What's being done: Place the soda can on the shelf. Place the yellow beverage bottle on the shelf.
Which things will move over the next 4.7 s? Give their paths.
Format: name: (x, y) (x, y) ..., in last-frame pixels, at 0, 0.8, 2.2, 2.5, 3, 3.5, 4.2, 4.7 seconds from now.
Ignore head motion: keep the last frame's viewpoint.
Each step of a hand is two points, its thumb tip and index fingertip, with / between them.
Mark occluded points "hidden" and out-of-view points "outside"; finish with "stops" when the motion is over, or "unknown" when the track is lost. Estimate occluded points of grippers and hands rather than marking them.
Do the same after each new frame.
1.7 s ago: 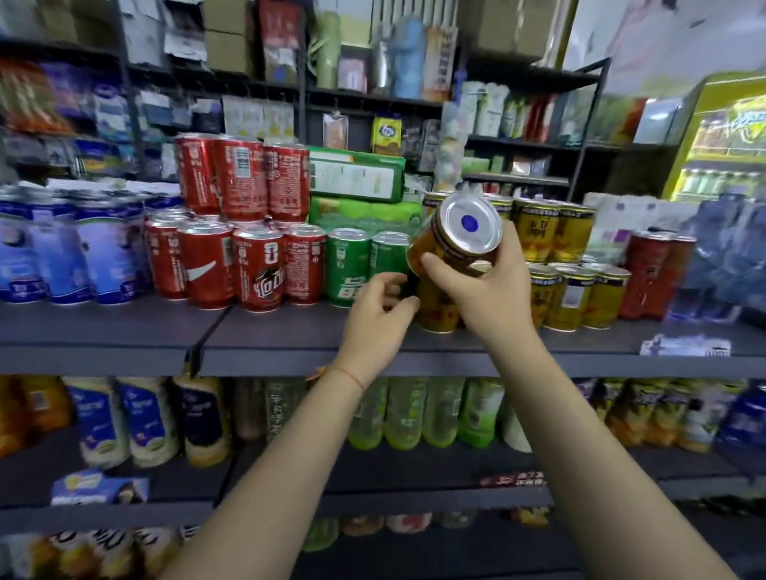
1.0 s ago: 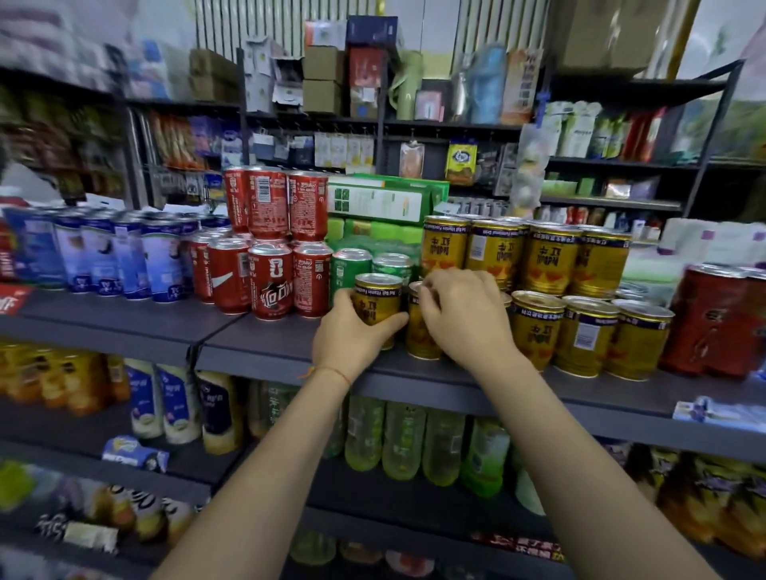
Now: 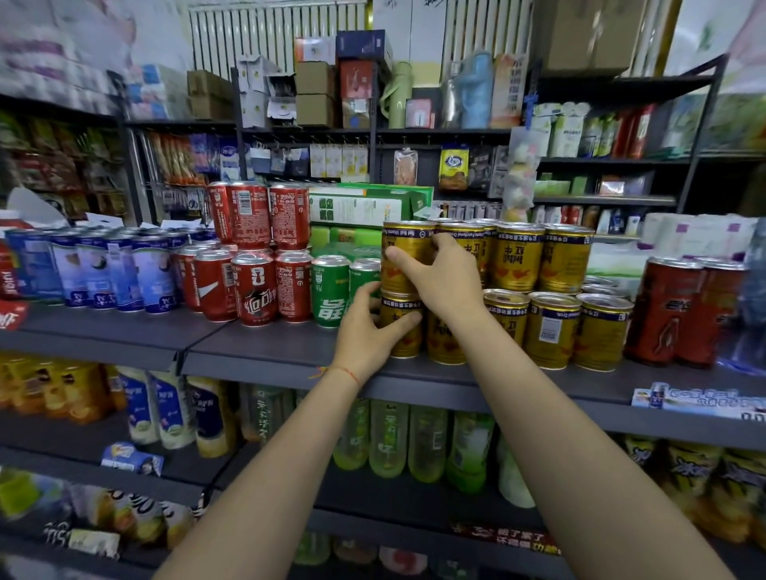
yellow-label beverage bottle: (14, 494) (14, 494) (14, 494) (21, 486) outside outside outside outside
left hand: (417, 311)/(385, 281) (259, 400)/(275, 408) outside (10, 480)/(14, 469) outside outside outside outside
right hand: (389, 246)/(427, 238) (336, 394)/(327, 396) outside/(9, 470) outside/(9, 462) outside outside outside outside

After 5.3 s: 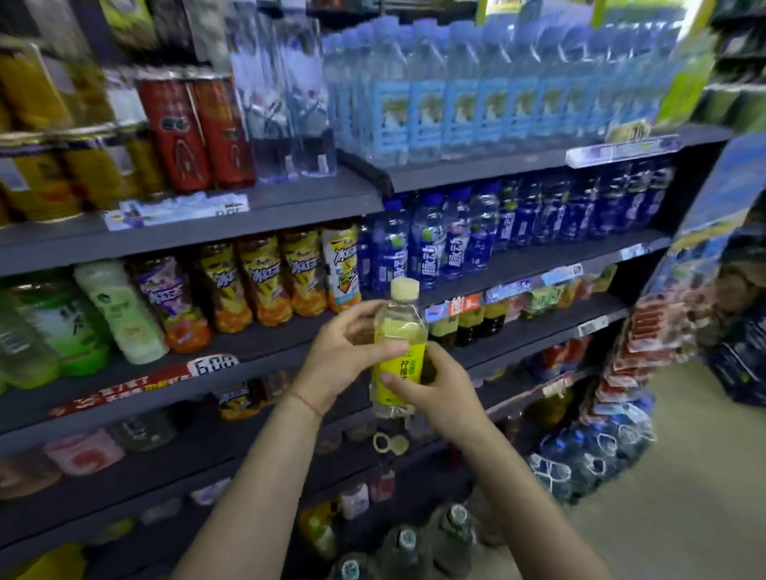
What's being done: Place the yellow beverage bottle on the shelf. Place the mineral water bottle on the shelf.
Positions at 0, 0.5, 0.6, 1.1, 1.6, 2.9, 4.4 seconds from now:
yellow-label beverage bottle: (399, 353) (549, 208) (564, 197) (636, 148) (739, 102) (731, 78) hidden
left hand: (407, 348)/(394, 306) (499, 199)/(504, 183) (509, 188)/(517, 180) (603, 144)/(602, 155) (697, 112)/(688, 105) (687, 108)/(690, 73) (517, 446)/(524, 441)
right hand: (384, 378)/(394, 356) (530, 232)/(544, 203) (550, 217)/(558, 192) (621, 160)/(630, 151) (731, 112)/(735, 111) (723, 109)/(725, 94) (532, 394)/(541, 403)

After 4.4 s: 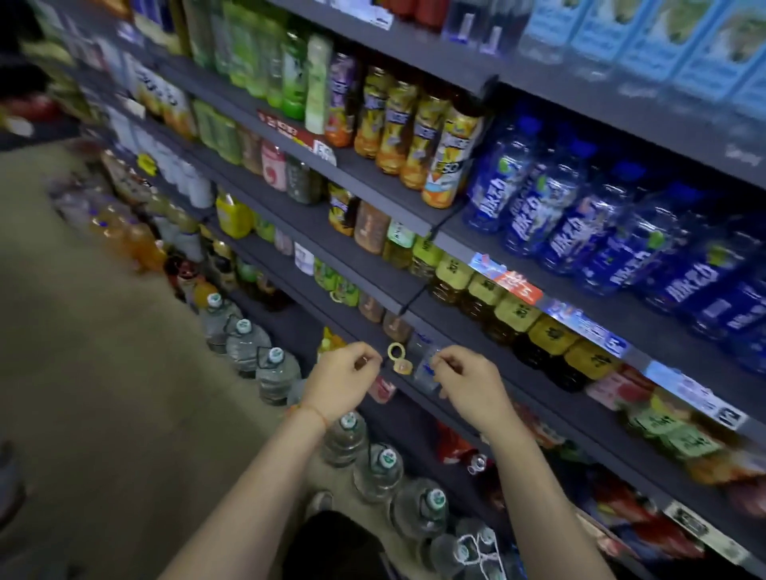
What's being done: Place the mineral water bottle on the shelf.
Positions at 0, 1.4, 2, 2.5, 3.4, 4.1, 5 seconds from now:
left hand: (374, 362)/(383, 368) (121, 119)/(129, 124) (51, 52)/(60, 53) (36, 2)/(43, 2) outside outside outside
right hand: (435, 361)/(430, 371) (162, 127)/(159, 123) (99, 61)/(104, 57) (73, 8)/(70, 0) outside outside outside/(22, 2)

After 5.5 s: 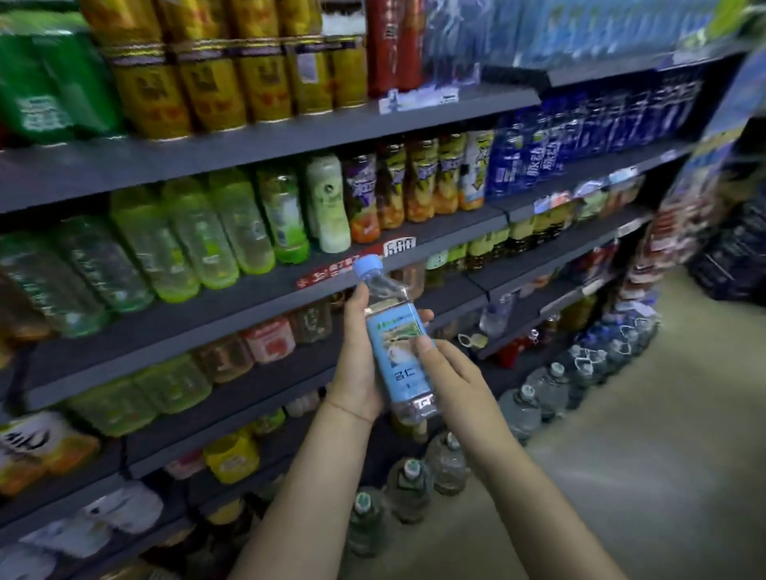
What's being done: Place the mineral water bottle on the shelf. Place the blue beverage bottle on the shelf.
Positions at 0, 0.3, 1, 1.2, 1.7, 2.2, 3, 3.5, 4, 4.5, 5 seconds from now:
mineral water bottle with light blue label: (396, 343) (507, 263) (719, 116) (707, 94) outside outside outside hidden hidden hidden hidden
left hand: (371, 286)/(424, 315) (485, 220)/(520, 244) (697, 86)/(703, 106) (679, 72)/(677, 79) (733, 22)/(739, 16) (708, 26)/outside (737, 31)/(722, 18) (681, 153)/(667, 158) (510, 265)/(511, 273) (97, 376)/(121, 382) outside
right hand: (419, 339)/(402, 355) (530, 250)/(513, 271) (701, 119)/(691, 120) (691, 98)/(689, 94) (762, 15)/(746, 23) outside (740, 25)/(739, 20) (691, 129)/(690, 127) (508, 246)/(509, 253) (125, 326)/(126, 340) outside

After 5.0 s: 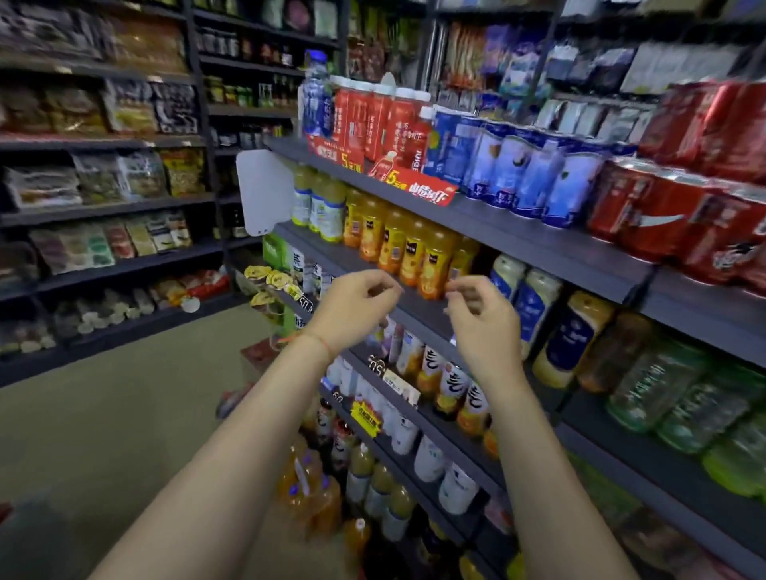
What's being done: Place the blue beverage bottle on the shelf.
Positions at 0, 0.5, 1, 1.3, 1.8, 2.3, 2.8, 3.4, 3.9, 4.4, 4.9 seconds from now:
dark blue beverage bottle: (316, 98) (316, 98) (312, 98) (309, 98) (268, 115) (302, 266) (467, 484) outside hidden hidden hidden
left hand: (393, 290)/(403, 299) (330, 173)/(335, 177) (307, 116)/(301, 106) (316, 116)/(312, 109) (260, 99)/(286, 110) (310, 249)/(320, 262) (493, 443)/(503, 479) outside unknown
right hand: (453, 291)/(444, 286) (351, 153)/(349, 149) (302, 110)/(318, 106) (304, 107)/(311, 100) (268, 106)/(272, 93) (296, 257)/(314, 266) (503, 477)/(481, 471) outside unknown

